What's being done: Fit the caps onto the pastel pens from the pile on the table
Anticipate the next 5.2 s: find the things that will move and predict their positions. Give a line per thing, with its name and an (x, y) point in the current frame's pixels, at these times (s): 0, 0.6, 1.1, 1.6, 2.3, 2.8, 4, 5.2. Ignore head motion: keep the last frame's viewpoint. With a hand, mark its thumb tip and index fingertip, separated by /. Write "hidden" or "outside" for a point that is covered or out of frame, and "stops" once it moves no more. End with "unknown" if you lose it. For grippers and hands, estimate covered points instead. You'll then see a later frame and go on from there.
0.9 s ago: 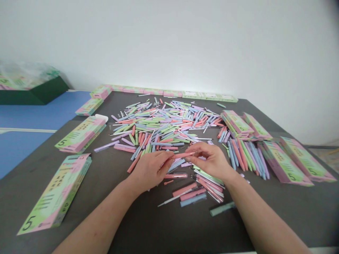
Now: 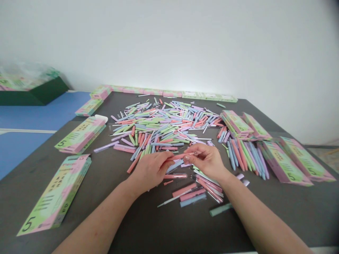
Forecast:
pink pen: (182, 156) (182, 156) (184, 153) (182, 151) (194, 129) hidden hidden hidden
light blue pen barrel: (161, 144) (161, 144) (161, 144) (161, 144) hidden hidden (158, 145) (153, 146)
left hand: (173, 161)/(173, 159) (172, 160)/(173, 158) (172, 160)/(174, 154) (169, 162)/(173, 150) (152, 153)/(162, 149) (148, 150)/(157, 147) (143, 147)/(149, 141) (143, 138)/(142, 141)
right hand: (185, 158)/(186, 157) (184, 157)/(185, 156) (179, 156)/(177, 156) (172, 156)/(170, 159) (199, 123)/(197, 124) unknown

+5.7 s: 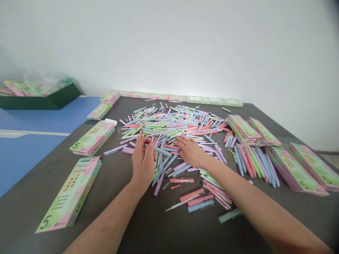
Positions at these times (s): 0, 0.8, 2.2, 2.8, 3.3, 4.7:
right hand: (180, 152)/(173, 143) (203, 146)/(195, 136) (188, 137)/(184, 138) (184, 138)/(184, 140) (192, 125)/(193, 125) (165, 156)/(165, 154)

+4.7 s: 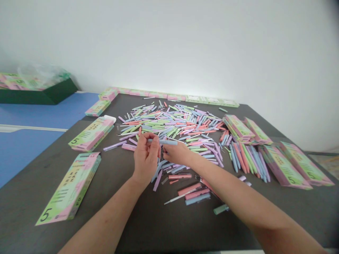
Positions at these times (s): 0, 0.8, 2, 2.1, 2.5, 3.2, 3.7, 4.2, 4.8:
light blue pen barrel: (166, 143) (167, 150) (171, 150) (171, 150) (168, 152) (173, 154) (172, 154) (165, 150) (171, 150)
left hand: (159, 138)/(157, 140) (163, 141)/(164, 146) (176, 149)/(175, 148) (176, 149)/(175, 149) (178, 151)/(178, 150) (181, 156)/(180, 154) (181, 155)/(179, 154) (161, 136)/(163, 139) (165, 138)/(167, 141)
right hand: (165, 152)/(164, 151) (182, 145)/(179, 143) (184, 159)/(181, 153) (186, 156)/(183, 153) (194, 151)/(193, 151) (188, 155)/(182, 152) (185, 159)/(177, 155) (185, 159)/(179, 156) (182, 161)/(176, 159)

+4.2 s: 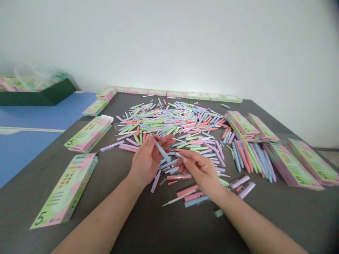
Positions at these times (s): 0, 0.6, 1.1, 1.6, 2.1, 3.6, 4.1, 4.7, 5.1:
light blue pen barrel: (162, 150) (168, 150) (174, 148) (181, 151) (168, 138) (176, 147) (178, 148) (179, 154) (176, 158)
white pen refill: hidden hidden hidden hidden hidden (195, 147) (203, 141) (195, 147) (188, 152)
left hand: (157, 136)/(160, 139) (161, 138)/(163, 141) (169, 144)/(167, 146) (178, 152)/(175, 154) (169, 145)/(171, 144) (174, 151)/(176, 148) (173, 152)/(177, 149) (180, 159)/(185, 152) (182, 161)/(186, 154)
right hand: (183, 159)/(177, 157) (180, 162)/(174, 159) (186, 153)/(181, 149) (192, 149)/(186, 144) (187, 139)/(183, 137) (197, 143)/(195, 146) (205, 141)/(205, 138) (193, 149)/(193, 149) (186, 155)/(188, 158)

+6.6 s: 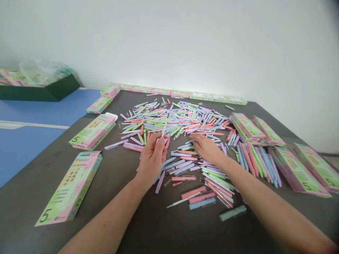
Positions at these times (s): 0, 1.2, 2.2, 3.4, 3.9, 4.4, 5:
white pen refill: (164, 130) (163, 130) (165, 131) (191, 149) (191, 150) (194, 152) (181, 137)
left hand: (166, 138)/(168, 139) (165, 137)/(166, 140) (166, 139)/(169, 141) (183, 157)/(185, 157) (183, 158)/(185, 158) (186, 161)/(189, 159) (177, 147)/(180, 148)
right hand: (195, 142)/(188, 138) (186, 138)/(184, 139) (183, 134)/(180, 135) (213, 141)/(212, 137) (207, 146)/(205, 141) (203, 146)/(199, 146) (196, 136)/(192, 136)

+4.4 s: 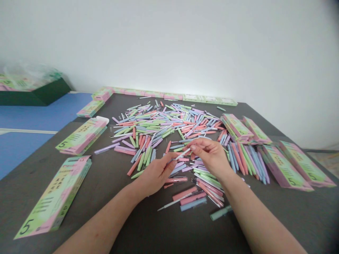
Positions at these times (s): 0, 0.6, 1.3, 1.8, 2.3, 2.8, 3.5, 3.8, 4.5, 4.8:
white pen refill: (183, 154) (170, 139) (171, 141) (180, 149) (182, 152) (181, 153) (181, 153) (183, 153) hidden hidden
light blue pen rear barrel: hidden hidden hidden (211, 135) (211, 137) (217, 135) (214, 138) (208, 141) (189, 152) (187, 155)
left hand: (175, 163)/(179, 160) (165, 149)/(169, 150) (166, 152)/(170, 149) (173, 159)/(175, 158) (173, 161)/(176, 159) stops
right hand: (190, 147)/(188, 147) (186, 138)/(183, 137) (176, 141)/(177, 142) (219, 133)/(218, 129) (219, 137)/(217, 132) (224, 134)/(223, 130) (222, 138)/(221, 132) (216, 141)/(214, 135) (193, 156)/(193, 148) (190, 158)/(190, 151)

